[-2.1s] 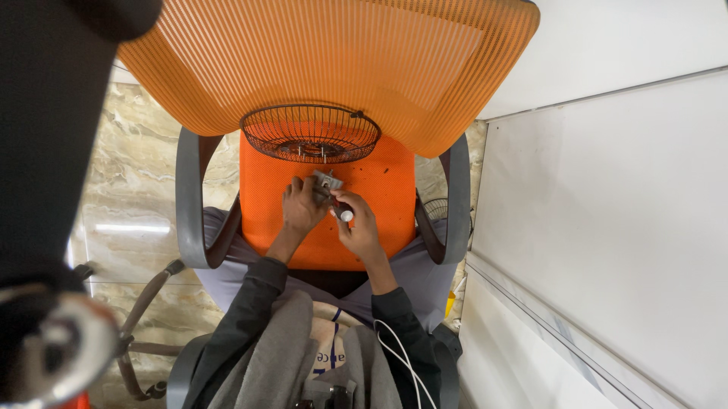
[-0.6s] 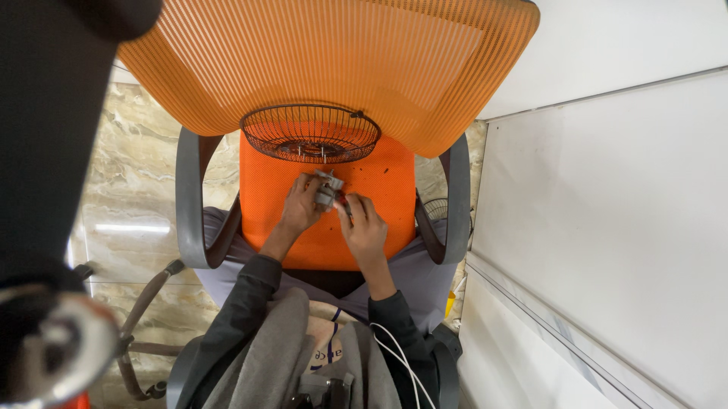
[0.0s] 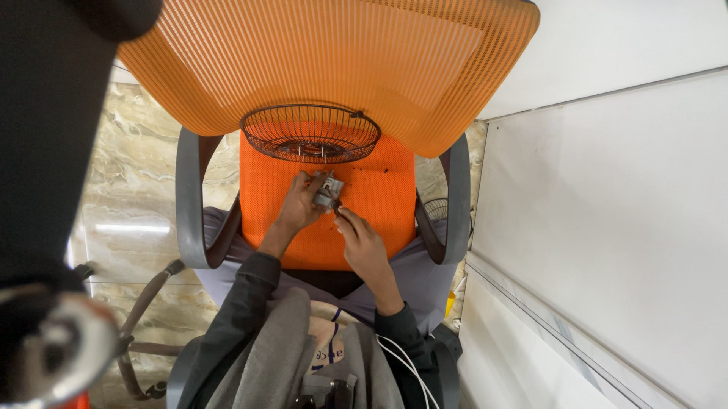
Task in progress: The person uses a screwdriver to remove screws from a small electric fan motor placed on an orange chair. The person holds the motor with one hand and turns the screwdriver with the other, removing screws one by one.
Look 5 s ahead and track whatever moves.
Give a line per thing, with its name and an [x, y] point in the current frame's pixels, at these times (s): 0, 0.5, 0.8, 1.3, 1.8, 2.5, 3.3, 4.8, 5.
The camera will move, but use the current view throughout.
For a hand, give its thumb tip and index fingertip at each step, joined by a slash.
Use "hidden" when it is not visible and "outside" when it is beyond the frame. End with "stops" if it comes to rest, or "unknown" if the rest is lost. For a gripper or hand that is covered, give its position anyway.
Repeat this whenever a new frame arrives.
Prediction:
screwdriver with dark red handle: [338, 209] [337, 209] [336, 210] [336, 209] [329, 201] [331, 210] [359, 210] [337, 199] [334, 200]
left hand: [327, 211]/[325, 173] [334, 204]/[309, 176] [327, 198]/[306, 179] [331, 202]/[303, 175] stops
right hand: [342, 227]/[339, 218] [340, 226]/[340, 217] [339, 231]/[341, 223] [340, 226]/[342, 215] [322, 209]/[338, 195] [339, 233]/[340, 221] [373, 229]/[373, 220] [340, 218]/[339, 205] [346, 220]/[338, 203]

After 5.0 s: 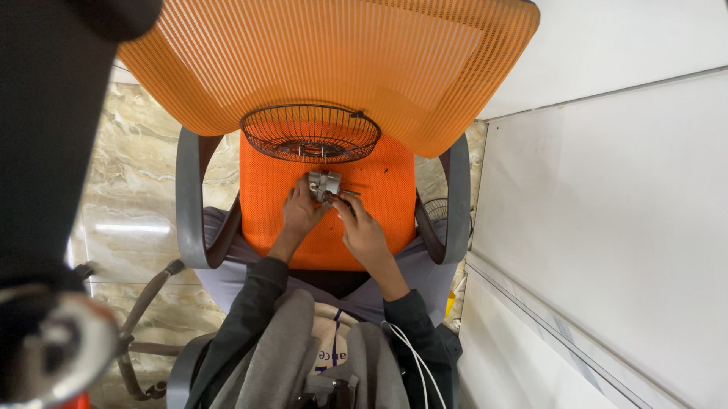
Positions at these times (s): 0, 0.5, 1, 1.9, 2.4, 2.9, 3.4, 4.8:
left hand: [329, 205]/[304, 172] [331, 206]/[303, 173] [330, 207]/[303, 176] [328, 208]/[301, 179] [326, 205]/[304, 182] [329, 204]/[301, 172] [328, 205]/[310, 172] [318, 192]/[315, 174]
right hand: [347, 220]/[338, 203] [352, 222]/[342, 202] [346, 226]/[338, 207] [336, 208]/[349, 193] [344, 214]/[339, 197] [347, 219]/[340, 206] [353, 210]/[345, 197] [352, 211]/[348, 192]

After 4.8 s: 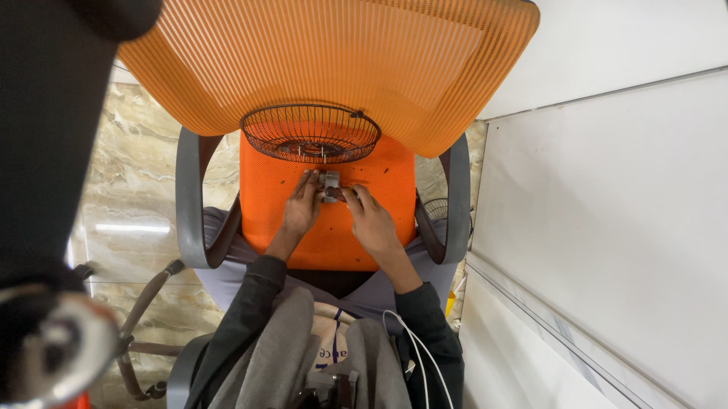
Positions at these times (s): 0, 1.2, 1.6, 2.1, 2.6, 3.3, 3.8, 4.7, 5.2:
screwdriver with dark red handle: [336, 193] [335, 193] [335, 197] [349, 200] [345, 197] [343, 196] [334, 199] stops
right hand: [353, 210]/[348, 191] [352, 211]/[344, 192] [340, 217]/[341, 199] [354, 204]/[370, 204] [353, 199]/[364, 197] [343, 199]/[357, 195] [330, 204]/[350, 193] [344, 222]/[333, 200] [341, 218]/[334, 197]

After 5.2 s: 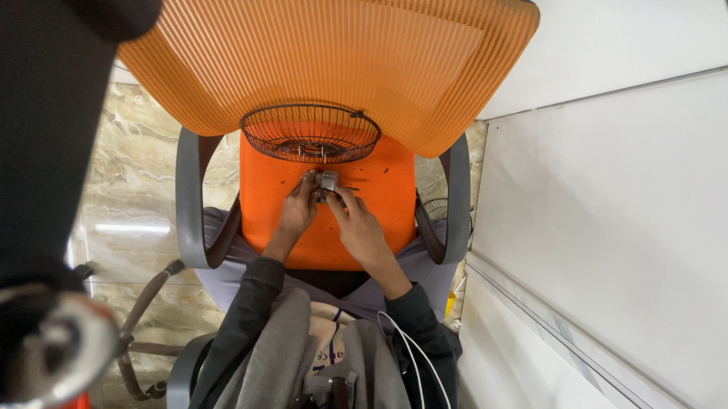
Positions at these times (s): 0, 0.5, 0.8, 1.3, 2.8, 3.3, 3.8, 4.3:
right hand: [341, 218]/[334, 197] [333, 218]/[336, 197] [334, 204]/[349, 192] [340, 213]/[338, 195] [337, 212]/[346, 196] [344, 216]/[350, 196] [340, 210]/[351, 194] [338, 214]/[354, 196]

